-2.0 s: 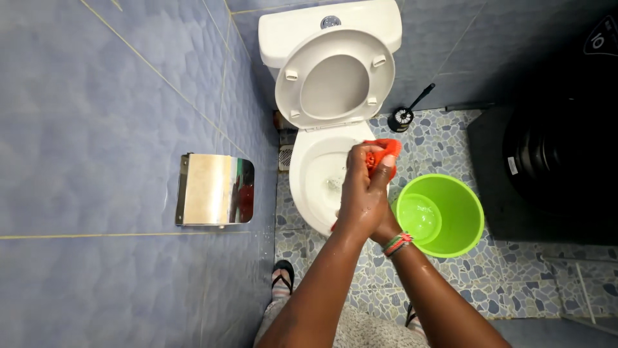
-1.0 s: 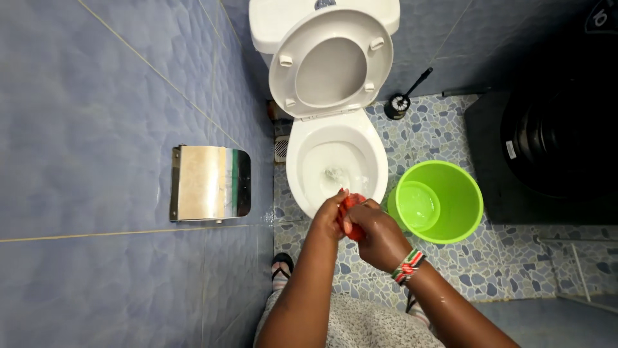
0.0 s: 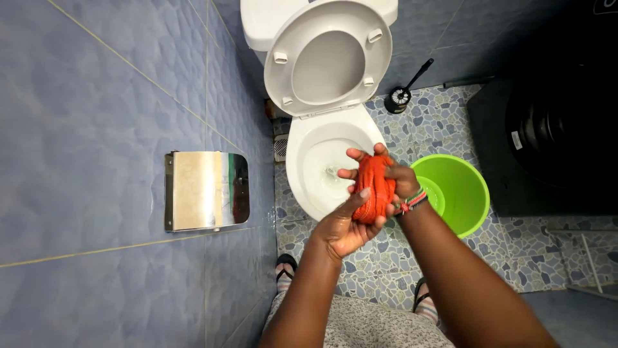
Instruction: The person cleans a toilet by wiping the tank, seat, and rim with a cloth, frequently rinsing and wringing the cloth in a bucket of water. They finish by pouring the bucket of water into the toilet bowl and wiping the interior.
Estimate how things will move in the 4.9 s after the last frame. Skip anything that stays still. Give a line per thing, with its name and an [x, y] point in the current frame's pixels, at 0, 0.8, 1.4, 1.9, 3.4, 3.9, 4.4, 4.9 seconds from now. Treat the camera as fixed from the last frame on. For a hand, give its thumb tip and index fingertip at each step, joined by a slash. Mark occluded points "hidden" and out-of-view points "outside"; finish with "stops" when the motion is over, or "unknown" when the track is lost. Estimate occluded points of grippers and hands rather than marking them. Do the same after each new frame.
red-orange cloth: [373, 189] [361, 165] [391, 196] [392, 209] [269, 104] [279, 112] [323, 149] [380, 179]
green plastic bucket: [447, 196] [447, 196] [447, 196] [445, 193] [398, 166] [420, 184] [465, 206] [444, 206]
left hand: [364, 190]/[384, 187] [371, 172]/[363, 169] [407, 208]/[398, 206] [406, 221]/[396, 217] [294, 109]/[274, 102] [302, 122]/[285, 109] [343, 161]/[327, 158] [398, 190]/[383, 183]
right hand: [382, 168]/[371, 149] [360, 141]/[357, 148] [406, 214]/[405, 197] [399, 230]/[403, 211] [347, 91]/[347, 89] [370, 102]/[372, 96] [423, 151]/[427, 147] [451, 208]/[437, 204]

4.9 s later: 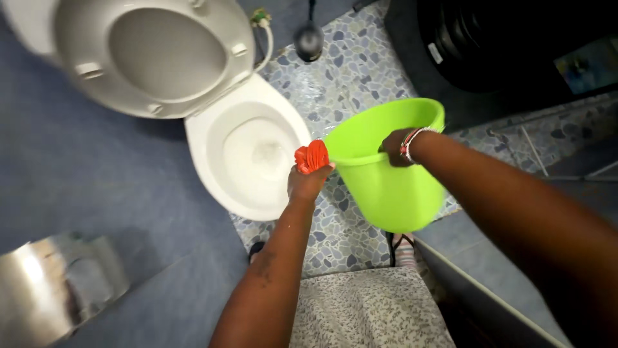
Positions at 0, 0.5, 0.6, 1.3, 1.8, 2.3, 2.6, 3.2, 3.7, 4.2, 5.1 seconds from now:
red-orange cloth: [312, 158] [342, 162] [347, 163] [351, 171] [344, 203] [339, 206] [339, 204] [337, 185] [328, 176] stops
green plastic bucket: [388, 162] [386, 139] [389, 138] [389, 143] [394, 133] [394, 133] [394, 133] [394, 133] [398, 133] [397, 185] [403, 182]
left hand: [333, 165]/[318, 159] [358, 161]/[346, 163] [360, 161]/[349, 164] [361, 167]/[358, 172] [349, 196]/[352, 200] [352, 222]/[342, 210] [340, 206]/[334, 197] [336, 194]/[330, 182] [343, 182]/[326, 182] [344, 172]/[329, 178] [343, 174]/[333, 177]
right hand: [397, 158]/[384, 156] [396, 183]/[381, 177] [393, 186]/[379, 180] [376, 199]/[372, 181] [348, 200]/[343, 175] [344, 202]/[329, 193] [345, 199]/[339, 193] [342, 188]/[335, 177] [370, 182]/[359, 151] [366, 169]/[359, 168] [361, 170]/[359, 171]

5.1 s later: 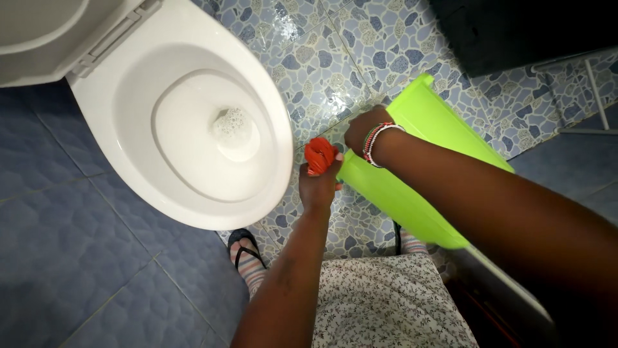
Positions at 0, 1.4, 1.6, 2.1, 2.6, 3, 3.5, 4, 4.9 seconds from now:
red-orange cloth: [320, 157] [341, 151] [338, 158] [284, 212] outside hidden hidden hidden hidden
green plastic bucket: [425, 164] [402, 80] [391, 59] stops
left hand: [340, 156]/[327, 159] [363, 148]/[347, 153] [346, 153]/[335, 158] [296, 256]/[265, 222] outside unknown
right hand: [364, 147]/[361, 148] [385, 162]/[383, 139] [361, 154]/[363, 138] [265, 251]/[291, 169] outside unknown

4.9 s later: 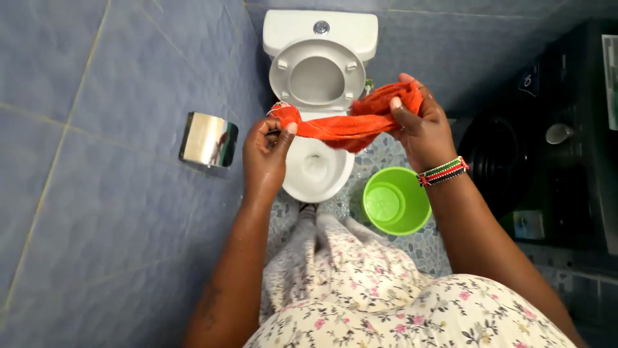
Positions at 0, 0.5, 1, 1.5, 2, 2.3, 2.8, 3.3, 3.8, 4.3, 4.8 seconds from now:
red-orange cloth: [350, 126] [343, 74] [359, 34] outside [349, 2] outside outside outside [344, 9] [364, 29] [387, 85]
left hand: [293, 125]/[287, 126] [317, 86]/[310, 86] [337, 48]/[344, 37] [341, 36]/[327, 20] [338, 35]/[324, 16] [338, 37]/[325, 15] [338, 39]/[325, 15] [336, 39]/[325, 18] [336, 39]/[326, 16] [317, 47]/[309, 31] [303, 89]/[303, 79]
right hand: [396, 98]/[399, 76] [364, 70]/[374, 39] [365, 35]/[364, 6] outside [337, 27]/[324, 14] [337, 25]/[328, 17] [332, 28]/[335, 23] [336, 25]/[330, 20] [345, 17]/[339, 4] [376, 28]/[375, 10] [398, 84]/[409, 67]

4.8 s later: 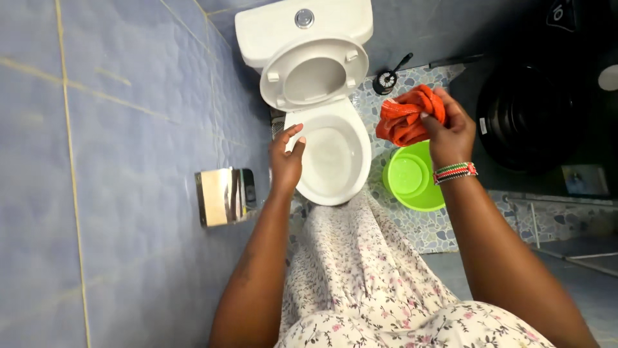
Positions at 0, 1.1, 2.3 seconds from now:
red-orange cloth: [409, 116] [441, 174] [355, 186]
left hand: [304, 138]/[302, 124] [317, 196]/[312, 181] [333, 177]/[330, 167]
right hand: [425, 114]/[435, 89] [449, 160]/[456, 138] [388, 177]/[386, 143]

